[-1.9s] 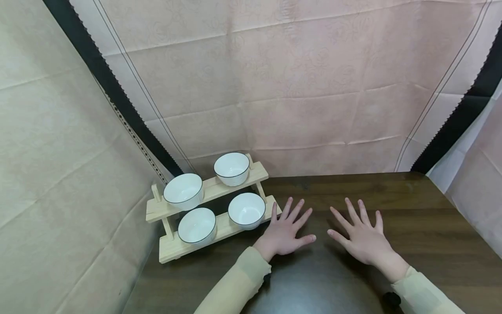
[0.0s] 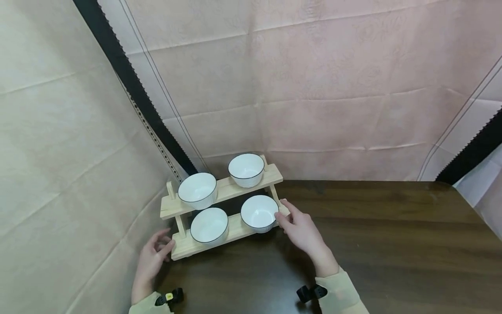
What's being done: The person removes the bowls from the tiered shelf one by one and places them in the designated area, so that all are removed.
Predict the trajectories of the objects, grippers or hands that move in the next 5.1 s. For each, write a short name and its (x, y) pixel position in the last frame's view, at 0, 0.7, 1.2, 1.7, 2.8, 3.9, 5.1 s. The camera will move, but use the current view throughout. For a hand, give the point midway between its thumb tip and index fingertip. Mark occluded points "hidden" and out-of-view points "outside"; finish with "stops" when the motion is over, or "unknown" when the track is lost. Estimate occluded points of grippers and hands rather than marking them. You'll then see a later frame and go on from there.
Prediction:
white bowl with dark rim: (260, 214) (260, 214) (260, 214) (260, 215) (259, 215) (288, 207) (311, 201)
right hand: (276, 207) (272, 208) (271, 210) (271, 210) (272, 210) (302, 202) (325, 199)

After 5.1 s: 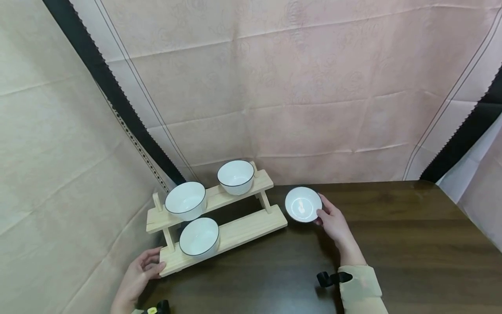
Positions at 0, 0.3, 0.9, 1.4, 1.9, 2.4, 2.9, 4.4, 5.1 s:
right hand: (316, 202) (316, 204) (318, 208) (319, 205) (318, 204) (324, 201) (328, 198) (245, 224) (219, 228)

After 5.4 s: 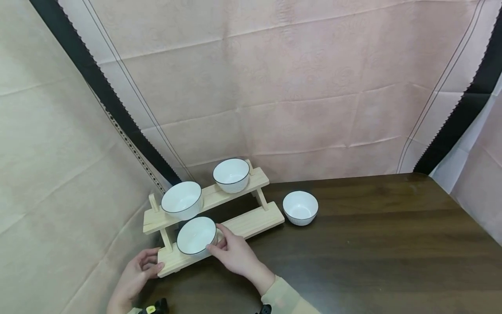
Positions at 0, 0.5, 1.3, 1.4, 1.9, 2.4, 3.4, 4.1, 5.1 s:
white bowl with dark rim: (197, 237) (197, 237) (197, 238) (197, 239) (197, 239) (198, 239) (213, 235) (235, 235) (266, 218)
right hand: (209, 235) (210, 232) (209, 232) (209, 232) (208, 233) (210, 233) (225, 232) (247, 227) (278, 213)

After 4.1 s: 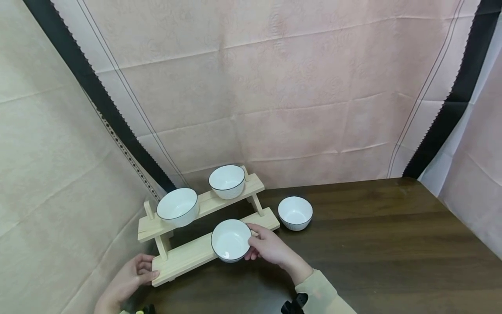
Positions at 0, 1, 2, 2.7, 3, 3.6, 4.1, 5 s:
white bowl with dark rim: (231, 241) (261, 223) (312, 197) (330, 200) (331, 201) (332, 206) (332, 210) (328, 212)
right hand: (243, 232) (274, 218) (325, 202) (346, 204) (346, 201) (346, 201) (345, 203) (339, 202)

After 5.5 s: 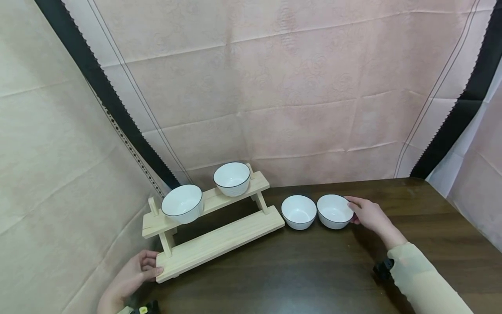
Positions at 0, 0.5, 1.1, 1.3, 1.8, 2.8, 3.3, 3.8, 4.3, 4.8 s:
left hand: (159, 262) (159, 262) (159, 262) (159, 262) (159, 262) (137, 227) (145, 221) stops
right hand: (346, 202) (346, 202) (360, 191) (364, 187) (341, 184) (277, 202) (268, 187) (264, 187) (251, 174) (245, 172)

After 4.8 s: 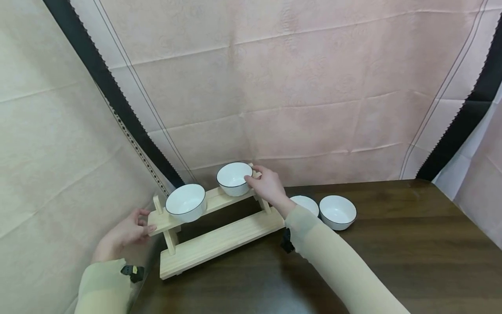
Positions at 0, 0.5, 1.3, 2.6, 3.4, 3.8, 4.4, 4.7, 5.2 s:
right hand: (247, 171) (247, 173) (249, 174) (250, 175) (253, 178) (254, 178) (256, 179) stops

